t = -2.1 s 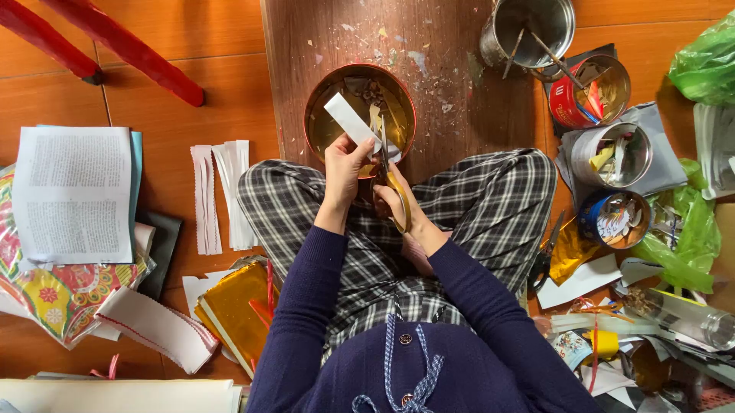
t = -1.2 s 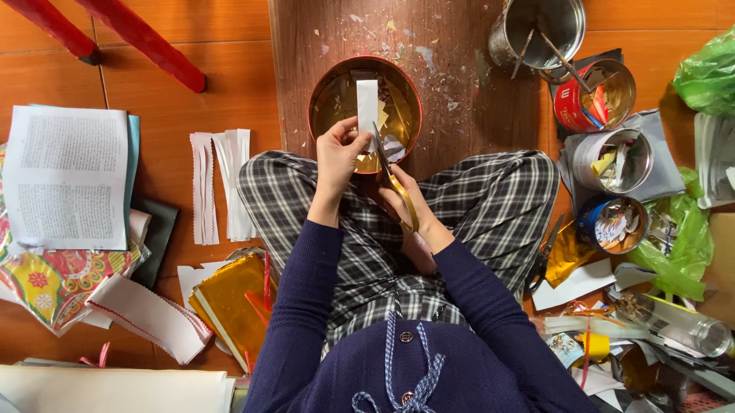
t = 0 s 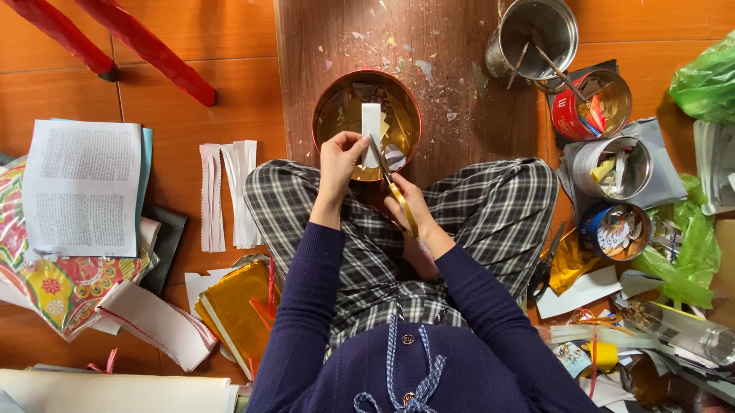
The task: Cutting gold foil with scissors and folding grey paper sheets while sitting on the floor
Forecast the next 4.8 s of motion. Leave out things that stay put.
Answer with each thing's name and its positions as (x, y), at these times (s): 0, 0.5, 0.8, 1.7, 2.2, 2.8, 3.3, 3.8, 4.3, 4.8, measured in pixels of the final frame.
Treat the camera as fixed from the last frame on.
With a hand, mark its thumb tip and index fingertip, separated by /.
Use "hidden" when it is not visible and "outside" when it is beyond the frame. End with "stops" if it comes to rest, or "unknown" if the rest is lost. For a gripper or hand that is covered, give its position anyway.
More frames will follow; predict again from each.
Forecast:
gold-handled scissors: (388, 180) (392, 177) (387, 177) (389, 179) (385, 179) (387, 177) (390, 175) (391, 170) (390, 172) (406, 175)
folded white-backed foil strip: (371, 134) (377, 142) (373, 143) (372, 148) (370, 150) (372, 157) (376, 161) (381, 161) (380, 163) (366, 171)
left hand: (368, 138)/(365, 140) (377, 145)/(375, 148) (367, 124)/(363, 130) (359, 125)/(365, 132) (358, 129)/(361, 136) (366, 130)/(368, 144) (370, 135)/(372, 149) (381, 138)/(377, 143) (381, 139)/(376, 141) (384, 155)/(381, 152)
right hand: (388, 200)/(382, 189) (383, 195)/(376, 185) (378, 195)/(374, 181) (378, 197)/(371, 177) (358, 186)/(373, 160) (372, 197)/(371, 173) (381, 191)/(377, 181) (377, 178)/(370, 165) (376, 178)/(374, 171) (403, 192)/(400, 172)

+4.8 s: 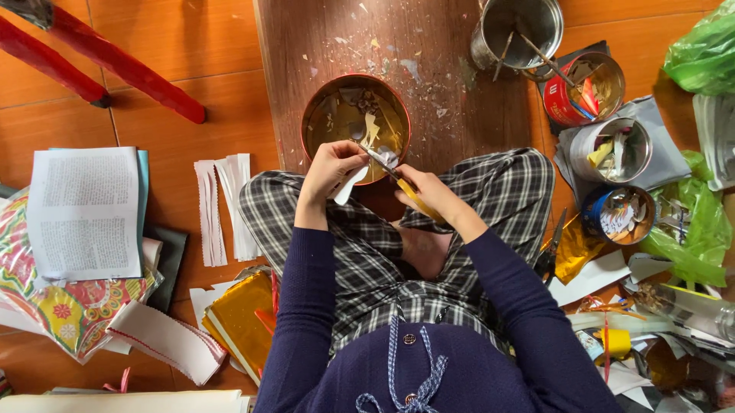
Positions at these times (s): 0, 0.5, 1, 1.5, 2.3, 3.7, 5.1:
gold-handled scissors: (396, 177) (399, 176) (398, 166) (390, 151) (386, 172) stops
folded white-backed foil strip: (355, 177) (348, 175) (353, 172) (370, 171) (353, 154) (351, 154) (356, 162)
left hand: (372, 159)/(368, 156) (366, 161)/(365, 155) (368, 153)/(365, 149) (383, 155)/(377, 151) (357, 138)/(353, 140) (356, 140)/(350, 142) (367, 149)/(363, 148)
right hand: (394, 194)/(390, 174) (400, 189)/(403, 182) (386, 173)/(390, 157) (370, 165)/(379, 141) (373, 178)/(372, 169) (370, 180)/(364, 168) (372, 180)/(365, 163)

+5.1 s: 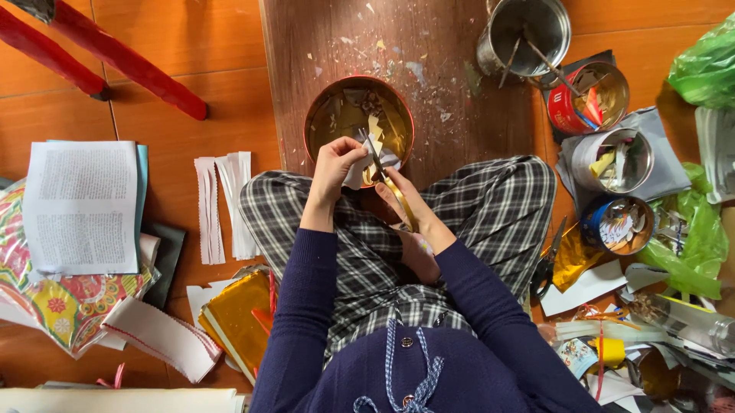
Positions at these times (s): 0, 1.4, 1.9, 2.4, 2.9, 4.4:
folded white-backed foil strip: (359, 163) (362, 159) (377, 144) (378, 142) (371, 143) (357, 146)
left hand: (371, 150)/(367, 150) (369, 141)/(365, 141) (377, 151)/(375, 134) (372, 145)/(372, 135) (369, 142)/(370, 136) (357, 136)/(353, 134)
right hand: (375, 182)/(369, 164) (367, 180)/(368, 175) (377, 181)/(380, 170) (377, 179)/(384, 163) (374, 183)/(380, 167) (374, 181)/(373, 175)

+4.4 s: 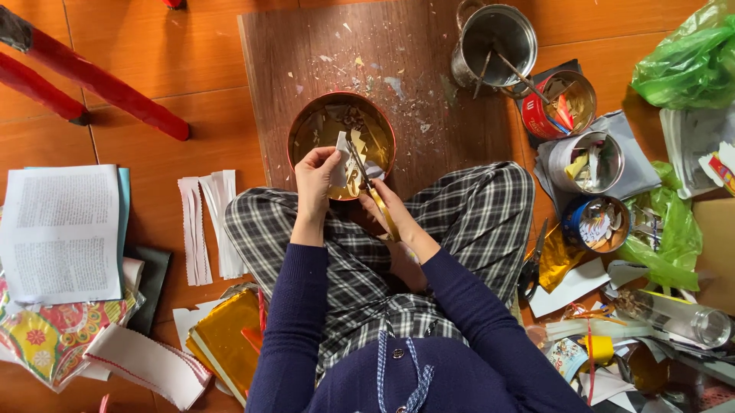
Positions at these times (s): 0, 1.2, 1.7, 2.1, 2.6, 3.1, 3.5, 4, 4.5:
left hand: (340, 151)/(337, 149) (352, 163)/(343, 151) (356, 162)/(349, 153) (355, 160)/(349, 156) (339, 150)/(334, 149) (336, 147)/(332, 148) (334, 148)/(330, 149) (349, 154)/(343, 157) (355, 160)/(350, 160)

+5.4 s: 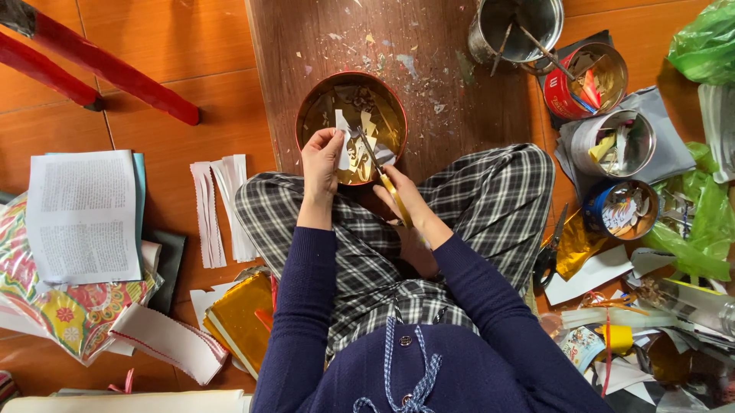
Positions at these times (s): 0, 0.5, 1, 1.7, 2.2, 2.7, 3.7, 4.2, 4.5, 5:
folded white-backed foil strip: (342, 139) (357, 148) (360, 152) (359, 152) (360, 152) (373, 139) (356, 122) (353, 124) (350, 121) (357, 123)
left hand: (344, 130)/(340, 132) (359, 137)/(355, 139) (360, 138)/(356, 142) (364, 141)/(359, 143) (364, 144)/(361, 145) (367, 147)/(366, 143) (345, 134)/(347, 128) stops

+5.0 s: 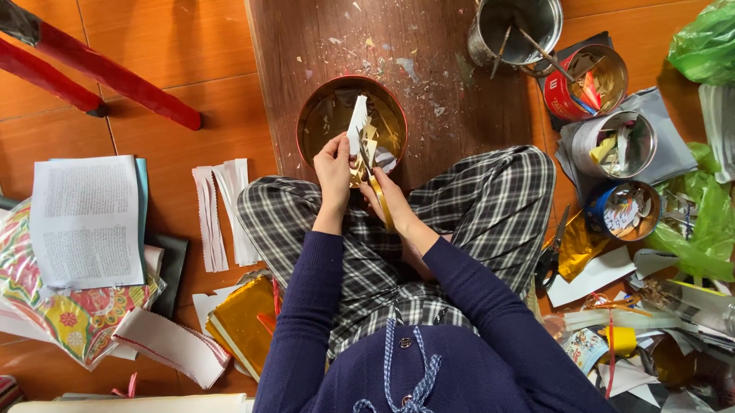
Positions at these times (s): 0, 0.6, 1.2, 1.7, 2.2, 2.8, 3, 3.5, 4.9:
gold-handled scissors: (371, 177) (410, 155) (456, 136) (410, 168) (380, 173) stops
folded white-backed foil strip: (357, 126) (374, 133) (405, 165) (366, 119) (364, 123) (368, 127) (369, 128) (364, 124) (371, 126)
left hand: (344, 137)/(347, 132) (360, 142)/(361, 133) (390, 170)/(392, 161) (359, 140)/(356, 131) (359, 142)/(355, 134) (361, 146)/(359, 139) (362, 143)/(360, 141) (358, 142)/(356, 143) (364, 144)/(362, 146)
right hand: (359, 186)/(362, 181) (386, 162)/(392, 147) (423, 149)/(440, 127) (397, 171)/(396, 160) (367, 179)/(368, 174) (374, 190)/(372, 173) (375, 191)/(372, 174) (370, 189)/(368, 172) (369, 186)/(367, 174)

